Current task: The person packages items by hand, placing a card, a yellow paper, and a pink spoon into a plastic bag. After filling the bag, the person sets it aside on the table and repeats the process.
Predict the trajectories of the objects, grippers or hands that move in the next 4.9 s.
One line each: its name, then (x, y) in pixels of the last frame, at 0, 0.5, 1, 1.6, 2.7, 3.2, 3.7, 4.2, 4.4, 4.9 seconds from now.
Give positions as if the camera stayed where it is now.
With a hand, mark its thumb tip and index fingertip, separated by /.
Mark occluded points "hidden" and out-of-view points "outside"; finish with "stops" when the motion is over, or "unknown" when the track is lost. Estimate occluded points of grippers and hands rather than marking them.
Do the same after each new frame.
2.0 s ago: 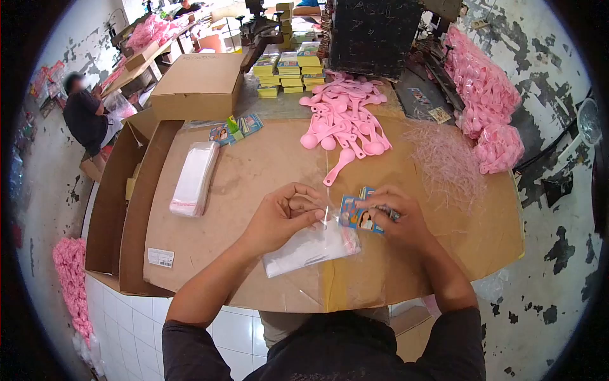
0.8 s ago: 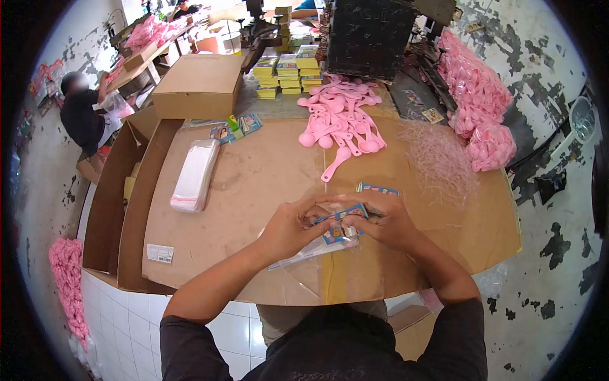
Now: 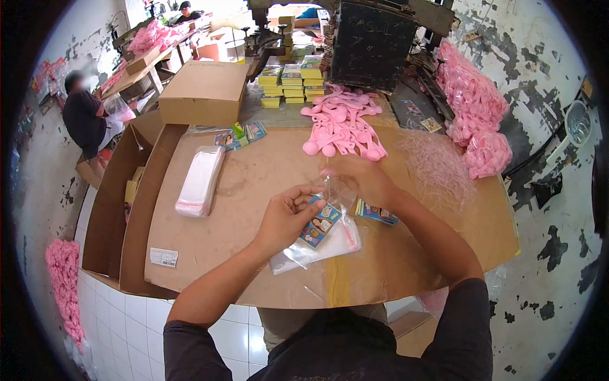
clear plastic bag: (319, 224) (320, 234) (316, 235) (319, 222) (321, 236) (324, 225) (329, 222) (335, 222) (338, 225) (339, 228)
blue picture card with yellow back: (321, 223) (321, 232) (320, 233) (319, 220) (322, 238) (324, 227) (329, 220) (334, 221) (337, 223) (338, 226)
pink plastic spoon: (331, 171) (344, 183) (312, 246) (326, 215) hidden (321, 248) (330, 248) (334, 247) (336, 250) (337, 253)
left hand: (322, 203)/(324, 191) (325, 206)/(330, 200) (325, 208)/(329, 201) (327, 220)/(330, 189) (319, 212)/(319, 192) (312, 193)/(313, 179) (311, 192)/(314, 178) (321, 202)/(326, 192) (320, 205)/(327, 195) (322, 206)/(329, 200)
right hand: (338, 177)/(327, 168) (352, 170)/(354, 147) (338, 203)/(329, 197) (348, 191)/(347, 182) (333, 196)/(330, 185) (454, 157)/(453, 141) (336, 212)/(327, 194) (347, 198)/(340, 193) (350, 198)/(343, 194) (353, 204)/(346, 200)

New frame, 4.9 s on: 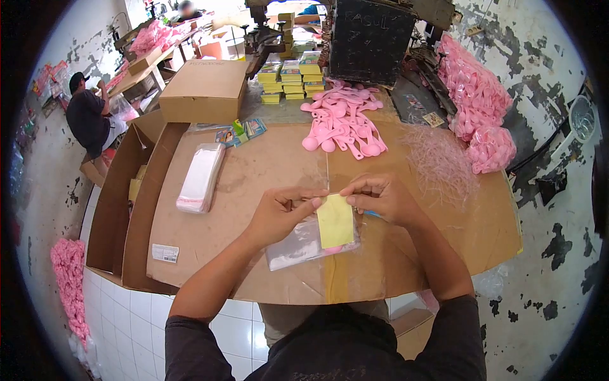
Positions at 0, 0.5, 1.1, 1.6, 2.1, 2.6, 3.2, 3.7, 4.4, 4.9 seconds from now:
clear plastic bag: (336, 224) (335, 222) (328, 204) (124, 166) hidden hidden hidden hidden hidden hidden
blue picture card with yellow back: (335, 221) (335, 219) (328, 202) (125, 164) hidden hidden hidden hidden hidden hidden
pink plastic spoon: (333, 249) (333, 247) (329, 233) (119, 173) hidden hidden hidden hidden hidden hidden
clear plastic bag: hidden hidden hidden (307, 240) (313, 236) (317, 208) (310, 236) (314, 239) (314, 214) (315, 214)
blue picture card with yellow back: (377, 203) (377, 203) (377, 203) (377, 203) (380, 194) (360, 211) (363, 197) (343, 218) (317, 204) (312, 215)
left hand: (318, 202)/(325, 195) (318, 202)/(326, 191) (321, 206)/(322, 197) (299, 184)/(293, 169) (319, 221)/(316, 212) (318, 205)/(316, 183) (328, 216)/(327, 187) (332, 225)/(333, 193) (323, 208)/(323, 183) (319, 199)/(323, 189)
right hand: (350, 199)/(343, 195) (349, 199)/(342, 189) (350, 201)/(339, 178) (387, 200)/(384, 182) (388, 187)/(388, 178) (365, 206)/(361, 196) (368, 194)/(369, 182) (349, 216)/(343, 203) (339, 200)/(336, 188) (376, 137)/(380, 140)

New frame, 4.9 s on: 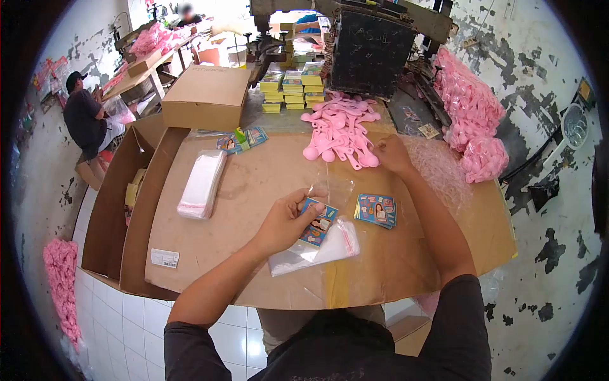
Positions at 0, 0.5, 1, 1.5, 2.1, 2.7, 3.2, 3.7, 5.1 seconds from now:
clear plastic bag: (319, 221) (318, 227) (317, 237) (325, 241) (325, 226) (322, 238) (323, 232) (328, 224) (335, 224)
blue picture card with yellow back: (317, 222) (317, 225) (319, 235) (325, 244) (325, 236) (323, 241) (323, 236) (326, 230) (335, 222)
pink plastic spoon: (371, 152) (359, 188) (354, 202) (327, 240) (327, 230) (320, 246) (316, 256) (323, 249) (333, 247)
left hand: (322, 207)/(326, 198) (325, 210)/(328, 199) (330, 224)/(336, 211) (334, 232)/(344, 221) (320, 224)/(330, 193) (321, 219)/(321, 194) (321, 214)/(326, 195) (320, 203)/(326, 193) (320, 205)/(327, 198)
right hand: (374, 147)/(378, 151) (362, 189)/(359, 184) (349, 186)/(345, 182) (349, 195)/(308, 195) (343, 195)/(345, 189) (332, 205)/(331, 191) (423, 164)/(417, 168) (406, 183)/(402, 168) (352, 204)/(344, 198)

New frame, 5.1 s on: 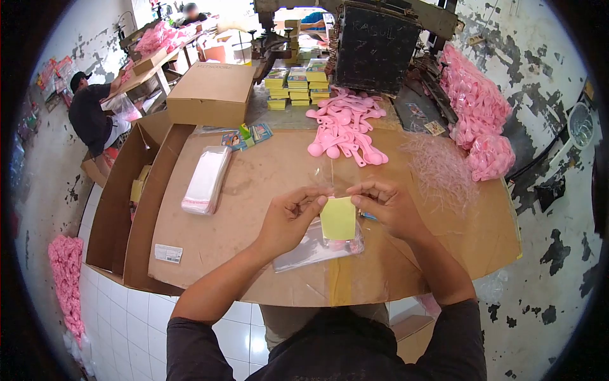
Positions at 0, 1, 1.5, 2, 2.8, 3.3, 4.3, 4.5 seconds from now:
clear plastic bag: (338, 220) (337, 216) (167, 120) hidden hidden hidden hidden hidden
blue picture card with yellow back: (338, 218) (336, 213) (163, 123) hidden hidden hidden hidden hidden
pink plastic spoon: (336, 244) (337, 240) (179, 105) hidden hidden hidden hidden hidden
clear plastic bag: hidden hidden (315, 240) (319, 240) (319, 234) (321, 238) (325, 238) (329, 237)
blue picture card with yellow back: (380, 209) (380, 209) (380, 209) (384, 204) (351, 239) (371, 196) (356, 214) (353, 222)
left hand: (323, 201)/(330, 194) (322, 200)/(328, 187) (185, 138)/(197, 126) (325, 226)/(322, 213) (315, 202)/(316, 196) (329, 214)/(327, 194) (339, 227)/(341, 202) (340, 230)/(342, 202)
right hand: (355, 201)/(348, 194) (356, 214)/(347, 192) (389, 187)/(385, 168) (392, 200)/(391, 192) (358, 234)/(352, 226) (377, 198)/(375, 184) (360, 211)/(359, 192) (354, 217)/(355, 194)

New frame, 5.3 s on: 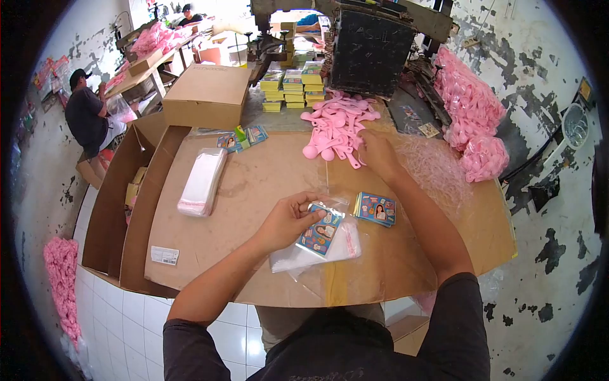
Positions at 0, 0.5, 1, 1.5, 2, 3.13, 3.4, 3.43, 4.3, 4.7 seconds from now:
clear plastic bag: (319, 233) (321, 236) (316, 234) (321, 228) (319, 230) (321, 231) (325, 232) (325, 233) (336, 227) (337, 229)
blue picture card with yellow back: (320, 229) (322, 231) (316, 234) (323, 226) (322, 229) (320, 229) (325, 229) (326, 229) (338, 222) (339, 224)
pink plastic spoon: (364, 150) (342, 183) (313, 239) (320, 228) hidden (318, 253) (321, 251) (322, 252) (332, 247) (333, 252)
left hand: (326, 212)/(330, 198) (327, 217)/(333, 208) (325, 212)/(331, 204) (323, 218)/(330, 189) (322, 210)/(331, 197) (316, 200)/(320, 182) (318, 200)/(323, 186) (318, 200)/(323, 186) (322, 209)/(327, 202) (316, 209)/(325, 201)
right hand: (360, 144)/(361, 133) (348, 176)/(353, 147) (339, 197)/(329, 185) (350, 190)/(349, 179) (340, 200)/(336, 182) (450, 167)/(446, 154) (401, 188)/(399, 168) (389, 197)/(386, 176) (350, 204)/(343, 199) (355, 205)/(346, 201)

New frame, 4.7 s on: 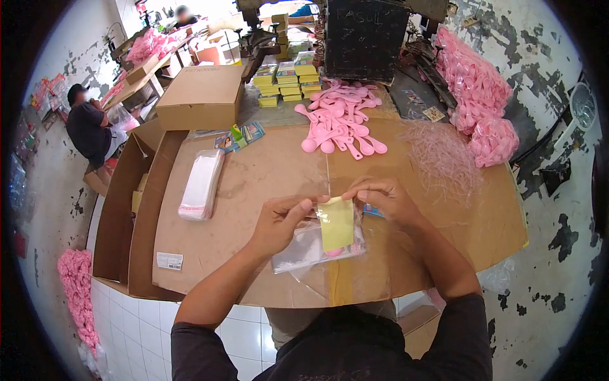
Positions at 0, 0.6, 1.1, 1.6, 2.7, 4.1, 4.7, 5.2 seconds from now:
clear plastic bag: (337, 228) (332, 219) (256, 143) hidden hidden hidden hidden hidden
blue picture card with yellow back: (337, 224) (332, 216) (252, 140) hidden hidden hidden hidden hidden
pink plastic spoon: (334, 251) (331, 244) (283, 164) hidden hidden hidden hidden hidden
clear plastic bag: hidden hidden (314, 244) (316, 240) (310, 207) (317, 245) (316, 231) (318, 230)
blue picture card with yellow back: (380, 203) (380, 203) (380, 203) (382, 201) (349, 234) (340, 222) (318, 224) (321, 223)
pink plastic spoon: (374, 143) (374, 143) (374, 143) (374, 143) (374, 143) (374, 143) (376, 143) (378, 155)
left hand: (313, 207)/(323, 199) (314, 201)/(321, 190) (236, 157)/(242, 152) (322, 225)/(319, 204) (306, 201)/(311, 187) (336, 226)/(336, 222) (322, 204)/(324, 200) (327, 212)/(331, 204)
right hand: (355, 201)/(345, 197) (349, 213)/(338, 195) (374, 184)/(366, 167) (386, 195)/(384, 186) (352, 228)/(349, 219) (349, 217)/(342, 207) (373, 148)/(369, 142) (374, 167)/(371, 151)

